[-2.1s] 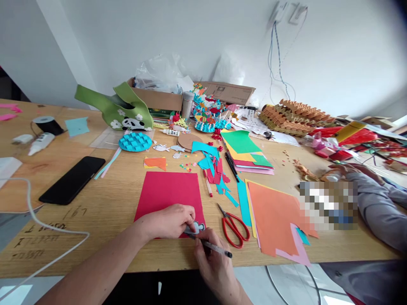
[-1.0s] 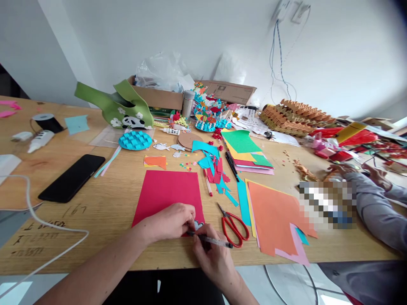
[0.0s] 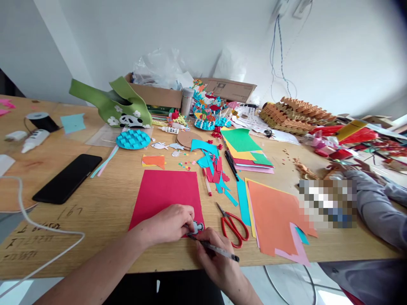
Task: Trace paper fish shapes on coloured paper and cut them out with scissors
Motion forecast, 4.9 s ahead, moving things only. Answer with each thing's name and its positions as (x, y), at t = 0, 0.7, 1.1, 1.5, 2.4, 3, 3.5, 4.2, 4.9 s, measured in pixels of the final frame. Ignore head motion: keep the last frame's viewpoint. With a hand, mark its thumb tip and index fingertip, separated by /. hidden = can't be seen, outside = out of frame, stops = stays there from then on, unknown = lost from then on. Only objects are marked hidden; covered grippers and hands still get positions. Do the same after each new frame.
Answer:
clear pen with black ends: (215, 248) (218, 251) (219, 252) (220, 253) (214, 244) (212, 241) (222, 232) (196, 209) (195, 209)
left hand: (190, 230)/(197, 237) (191, 229)/(197, 237) (192, 230)/(196, 237) (192, 230)/(196, 237) (189, 225)/(193, 236) (205, 254)/(198, 234) (209, 255)/(199, 235) stops
right hand: (199, 244)/(198, 246) (201, 244)/(200, 248) (202, 243)/(202, 247) (203, 244)/(202, 248) (210, 231)/(202, 228) (209, 231)/(203, 234) (208, 225)/(199, 215) (185, 208)/(190, 221) (183, 210)/(188, 223)

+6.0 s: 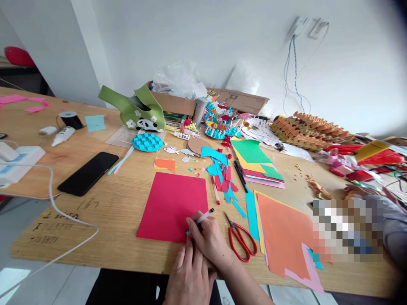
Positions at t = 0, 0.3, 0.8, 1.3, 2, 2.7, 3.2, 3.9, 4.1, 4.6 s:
clear pen with black ends: (201, 219) (201, 220) (201, 220) (209, 221) (248, 273) (211, 262) (208, 262) (210, 267) (212, 268) (216, 269)
left hand: (214, 267)/(203, 247) (213, 268)/(203, 247) (214, 267)/(203, 248) (214, 266)/(206, 248) (185, 235)/(203, 226) (188, 230)/(206, 232) (189, 229)/(208, 232) (188, 229)/(207, 234) (188, 230)/(206, 236) (188, 231)/(203, 237)
right hand: (189, 220)/(193, 232) (189, 220)/(194, 232) (188, 221)/(192, 232) (194, 219)/(194, 227) (226, 250)/(225, 253) (197, 248)/(192, 248) (196, 248)/(189, 246) (197, 251)/(191, 248) (198, 250)/(192, 249) (201, 251)/(196, 251)

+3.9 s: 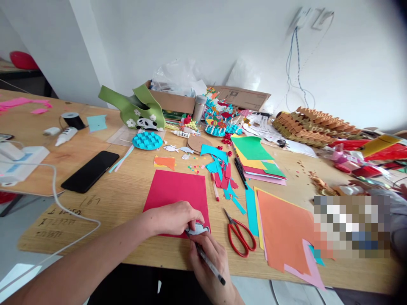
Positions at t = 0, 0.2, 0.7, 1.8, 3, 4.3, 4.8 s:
clear pen with black ends: (208, 261) (210, 261) (213, 263) (228, 254) (252, 261) (213, 171) (224, 168)
paper fish template: (198, 229) (198, 229) (198, 229) (199, 232) (223, 223) (188, 164) (168, 146)
left hand: (187, 225)/(205, 230) (187, 226)/(204, 232) (187, 227)/(201, 233) (189, 227)/(201, 232) (168, 227)/(178, 222) (166, 224)/(174, 218) unknown
right hand: (195, 245)/(189, 243) (196, 245)/(190, 243) (199, 246)/(194, 246) (218, 235)/(211, 230) (236, 235)/(237, 234) (200, 164)/(201, 165) (175, 140)/(178, 140)

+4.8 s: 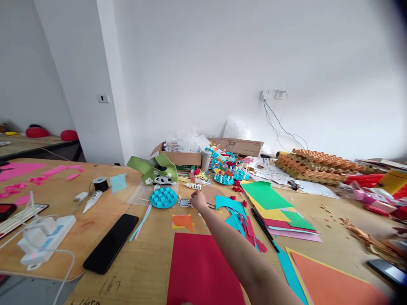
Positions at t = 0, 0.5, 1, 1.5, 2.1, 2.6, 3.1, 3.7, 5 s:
red paper sheet: (202, 269) (202, 269) (202, 269) (202, 269) (202, 269) (202, 269) (202, 269) (202, 269) (221, 284)
clear pen with black ends: (247, 231) (256, 227) (268, 244) (280, 263) stops
right hand: (190, 195)/(192, 194) (245, 222)/(240, 217) (281, 263)/(267, 251) outside outside outside outside outside (271, 299)/(280, 293)

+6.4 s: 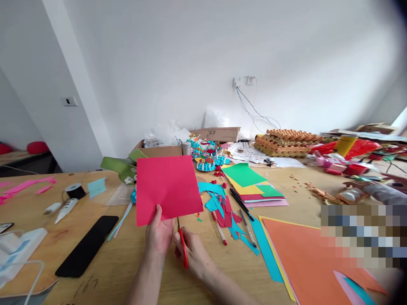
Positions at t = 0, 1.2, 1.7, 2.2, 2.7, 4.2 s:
red paper sheet: (169, 189) hidden (176, 193) (177, 194) (176, 193) (180, 195)
red-handled scissors: (182, 241) (185, 239) (186, 238) (187, 238) (187, 239) (190, 237)
right hand: (173, 233)/(179, 246) (176, 234)/(181, 244) (177, 233)/(179, 243) (178, 233)/(179, 242) (179, 232)/(182, 245) (181, 228)/(179, 241)

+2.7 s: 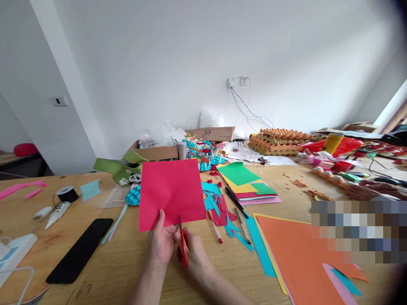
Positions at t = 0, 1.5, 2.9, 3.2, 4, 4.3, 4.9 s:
red paper sheet: (172, 194) (175, 195) (175, 195) (170, 195) (167, 202) (166, 202) (170, 204)
red-handled scissors: (182, 239) (186, 237) (186, 238) (198, 251) (206, 241) (208, 240) (204, 241)
left hand: (166, 210)/(178, 206) (170, 209)/(176, 205) (168, 210)/(177, 207) (160, 208)/(165, 200) (151, 210)/(154, 202) (150, 211)/(154, 203) (154, 211)/(159, 204)
right hand: (174, 232)/(178, 245) (176, 229)/(175, 241) (179, 229)/(179, 242) (184, 252)/(197, 258) (196, 247)/(207, 251) (197, 247)/(212, 250) (193, 249)/(207, 249)

